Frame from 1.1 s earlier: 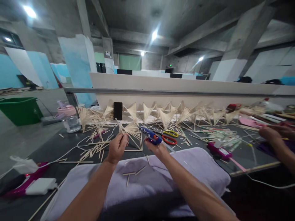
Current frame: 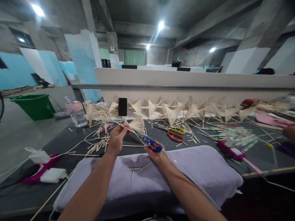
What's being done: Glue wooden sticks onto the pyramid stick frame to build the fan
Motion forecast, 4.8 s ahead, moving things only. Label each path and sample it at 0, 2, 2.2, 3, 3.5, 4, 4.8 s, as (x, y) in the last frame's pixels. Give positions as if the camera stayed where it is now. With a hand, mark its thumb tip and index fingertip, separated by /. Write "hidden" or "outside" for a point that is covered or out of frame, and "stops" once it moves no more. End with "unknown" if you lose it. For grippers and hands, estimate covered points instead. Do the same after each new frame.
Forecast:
blue hot glue gun: (152, 144) (156, 139) stops
thin wooden stick: (129, 130) (135, 145) stops
left hand: (128, 128)/(128, 126) (136, 149)/(142, 144) stops
right hand: (146, 147)/(149, 149) (151, 141)/(153, 144) (151, 142)/(153, 145) stops

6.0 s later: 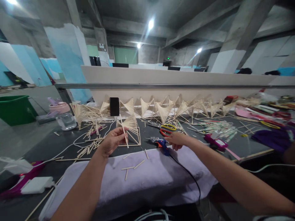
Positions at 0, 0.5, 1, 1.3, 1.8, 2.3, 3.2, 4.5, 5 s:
thin wooden stick: (124, 131) (133, 137) (132, 134) (131, 133) (130, 131) (130, 129) (128, 129) (126, 128) (125, 127)
left hand: (126, 135)/(128, 130) (135, 139)/(134, 138) (136, 135)/(137, 137) (136, 135)/(136, 136) (124, 128)/(123, 128) (113, 116)/(110, 114) (116, 121)/(115, 120) (134, 140)/(131, 138) (138, 131)/(135, 134)
right hand: (161, 137)/(168, 144) (132, 135)/(133, 135) (134, 132)/(134, 133) (134, 131)/(135, 133) (136, 130)/(136, 130) (135, 127)/(132, 127) (130, 126)/(128, 126) stops

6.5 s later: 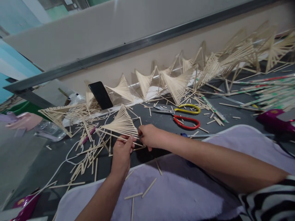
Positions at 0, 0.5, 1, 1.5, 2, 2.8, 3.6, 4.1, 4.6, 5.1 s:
left hand: (134, 136)/(132, 137) (134, 137)/(132, 135) (136, 137)/(134, 136) (136, 138)/(134, 136) (136, 138)/(135, 136) (135, 138)/(134, 136) (135, 139)/(134, 139) (129, 151)/(127, 146) (98, 139)/(101, 127) (100, 140)/(91, 124)
right hand: (144, 142)/(139, 139) (145, 141)/(139, 135) (147, 143)/(139, 134) (143, 142)/(139, 135) (145, 142)/(139, 135) (145, 141)/(138, 136) (143, 142)/(137, 138) (141, 143)/(138, 140) (142, 143)/(138, 141) (143, 137)/(136, 127)

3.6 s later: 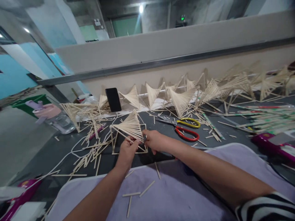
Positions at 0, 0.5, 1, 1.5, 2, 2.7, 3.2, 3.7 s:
left hand: (140, 139)/(138, 140) (134, 147)/(132, 144) (108, 135)/(112, 124) (109, 135)/(104, 121) (84, 135)/(80, 124) (66, 142)/(69, 138) (92, 142)/(90, 138) unknown
right hand: (146, 144)/(141, 140) (144, 145)/(141, 142) (145, 145)/(141, 143) (147, 139)/(141, 130) (174, 140)/(178, 146) (177, 153)/(186, 161) (183, 155)/(185, 159) (184, 153)/(185, 157)

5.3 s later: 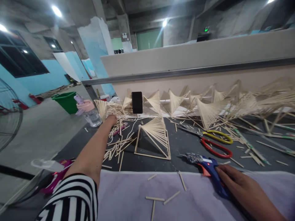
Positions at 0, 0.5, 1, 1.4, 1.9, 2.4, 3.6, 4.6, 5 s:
thin wooden stick: (104, 166) (104, 166) hidden hidden hidden hidden (123, 158) (131, 157) (124, 150)
left hand: (119, 118)/(118, 116) (111, 127)/(110, 126) unknown

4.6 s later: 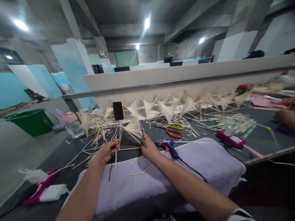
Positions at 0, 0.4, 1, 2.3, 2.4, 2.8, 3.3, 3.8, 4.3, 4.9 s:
thin wooden stick: (116, 152) (110, 148) (123, 140) (125, 140) (125, 140) (126, 118) (132, 127) (133, 128) stops
left hand: (119, 143)/(121, 140) (113, 140)/(113, 139) (131, 146)/(132, 143) (129, 142)/(127, 138) (126, 139)/(123, 136) (122, 112)/(121, 112) (121, 118)/(119, 118) (123, 120)/(119, 120) (122, 121)/(118, 121) (122, 122)/(119, 123)
right hand: (143, 148)/(143, 132) (144, 149)/(140, 135) (134, 154)/(133, 159) (136, 154)/(139, 157) (137, 154)/(138, 157) (143, 133)/(141, 134) (145, 137)/(147, 140) (150, 136)/(150, 139) (148, 139)/(148, 141) (147, 139)/(148, 141)

